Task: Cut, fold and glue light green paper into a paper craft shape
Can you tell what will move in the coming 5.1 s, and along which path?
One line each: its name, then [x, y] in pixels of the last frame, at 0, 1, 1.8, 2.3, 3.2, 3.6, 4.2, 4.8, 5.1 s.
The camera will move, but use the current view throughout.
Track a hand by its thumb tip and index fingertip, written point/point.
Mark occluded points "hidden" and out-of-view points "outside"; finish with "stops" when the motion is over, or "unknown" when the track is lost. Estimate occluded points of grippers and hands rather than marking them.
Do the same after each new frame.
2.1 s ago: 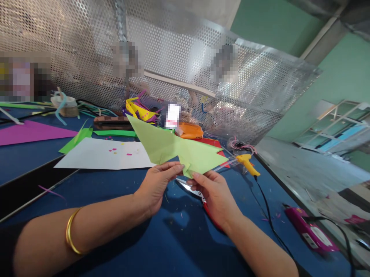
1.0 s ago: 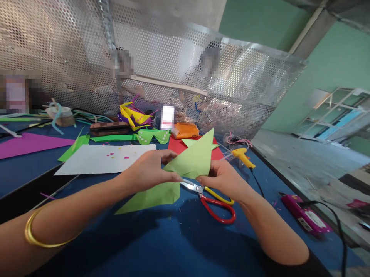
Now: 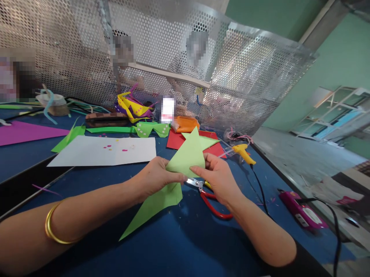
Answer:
light green folded paper with cut slits: [173, 175] [173, 178] [173, 178] [171, 173] [174, 183] [173, 181] [173, 179] [170, 174] [171, 175]
left hand: [190, 180]/[184, 182] [189, 179]/[182, 184] [191, 178]/[186, 180] [189, 171]/[186, 171] [190, 183]/[187, 184] [188, 183]/[185, 185] [188, 178]/[186, 179] [188, 171]/[188, 169] [189, 173]/[189, 173]

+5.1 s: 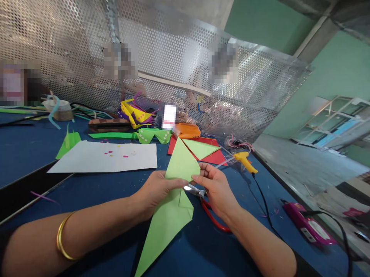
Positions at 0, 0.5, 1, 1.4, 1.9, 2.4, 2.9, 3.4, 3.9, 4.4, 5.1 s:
left hand: [191, 183]/[191, 182] [193, 188]/[190, 189] [192, 185]/[190, 183] [192, 184]/[190, 182] [191, 184]/[190, 182] [192, 189]/[190, 190] [192, 184]/[190, 185] [191, 181]/[189, 183] [192, 187]/[190, 190] [190, 174]/[186, 176] [188, 174]/[185, 175]
right hand: [192, 176]/[194, 168] [191, 178]/[193, 169] [194, 174]/[194, 167] [193, 175]/[195, 170] [194, 173]/[197, 166] [193, 172]/[192, 164] [195, 171]/[194, 165] [195, 172]/[197, 166] [194, 172]/[194, 168] [196, 168]/[194, 168] [187, 181]/[190, 187]

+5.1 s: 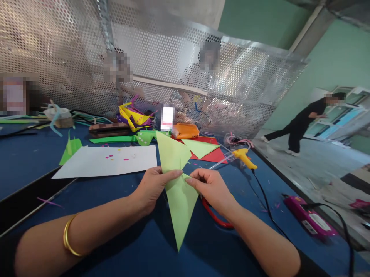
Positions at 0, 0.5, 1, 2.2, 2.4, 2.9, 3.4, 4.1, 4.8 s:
light green folded paper with cut slits: [175, 176] [177, 185] [179, 185] [164, 151] [158, 157] [160, 160] [177, 183] [185, 205] [185, 204]
scissors with red and yellow handles: [205, 200] [205, 200] [205, 200] [205, 200] [207, 196] [219, 207] [238, 192] stops
left hand: [186, 172]/[183, 173] [190, 184]/[191, 182] [193, 186]/[192, 184] [156, 149]/[155, 147] [150, 154]/[148, 152] [151, 158]/[150, 155] [164, 178]/[162, 179] [179, 214]/[178, 212] [181, 210]/[181, 215]
right hand: [185, 179]/[189, 185] [190, 172]/[190, 167] [195, 167]/[197, 163] [212, 185]/[209, 181] [222, 197]/[215, 191] [244, 222]/[224, 195] [227, 207]/[226, 190] [194, 212]/[193, 211] [190, 208]/[190, 214]

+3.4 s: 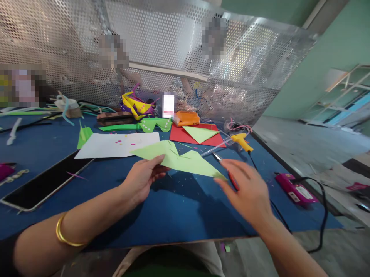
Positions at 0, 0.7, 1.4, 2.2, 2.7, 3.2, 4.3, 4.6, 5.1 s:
light green folded paper with cut slits: [177, 161] [185, 178] [185, 178] [186, 179] [186, 178] [186, 178] [185, 174] stops
left hand: [167, 157]/[164, 157] [180, 185]/[179, 184] [182, 181]/[182, 186] [181, 178]/[176, 184] [182, 177]/[176, 183] [182, 191]/[181, 193] [181, 178]/[183, 182] [185, 175]/[181, 180] [182, 180]/[183, 186]
right hand: [219, 177]/[219, 165] [192, 184]/[192, 184] [189, 181]/[189, 186] [191, 184]/[193, 186] [195, 182]/[196, 186] [194, 183]/[195, 186] [196, 177]/[197, 182] [194, 176]/[195, 179] [194, 177]/[197, 179]

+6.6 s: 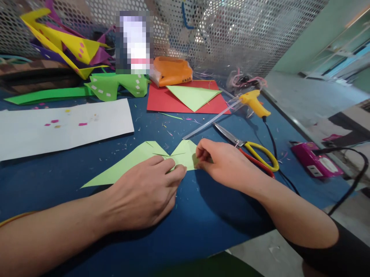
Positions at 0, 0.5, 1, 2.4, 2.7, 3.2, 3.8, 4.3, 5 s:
left hand: [179, 189]/[176, 187] [187, 194]/[190, 179] [186, 196]/[191, 178] [195, 196]/[202, 170] [195, 196]/[203, 170] [196, 195]/[205, 171] [200, 195]/[209, 169] stops
right hand: [202, 162]/[202, 159] [205, 160]/[202, 162] [203, 162]/[207, 168] [210, 162]/[215, 166] [210, 162]/[216, 166] [214, 161]/[216, 164] [223, 151]/[222, 158] [215, 161]/[221, 165] [229, 160]/[226, 161]

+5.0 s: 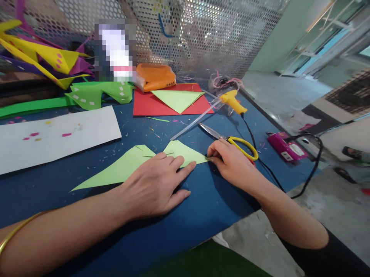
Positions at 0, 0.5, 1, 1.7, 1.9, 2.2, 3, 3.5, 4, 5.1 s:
left hand: [189, 189]/[195, 166] [189, 190]/[195, 166] [182, 193]/[178, 175] [167, 196]/[169, 174] [163, 196]/[165, 181] [153, 181]/[152, 174] [149, 173]/[146, 180] [146, 172]/[144, 178] [145, 169]/[139, 176] [143, 169]/[138, 176]
right hand: [214, 156]/[211, 157] [201, 185]/[196, 162] [194, 189]/[195, 161] [200, 173]/[196, 164] [178, 170]/[175, 173] [172, 168]/[169, 170] [164, 173]/[166, 172] [165, 169]/[166, 174] [165, 170]/[167, 174] [146, 207]/[154, 185]

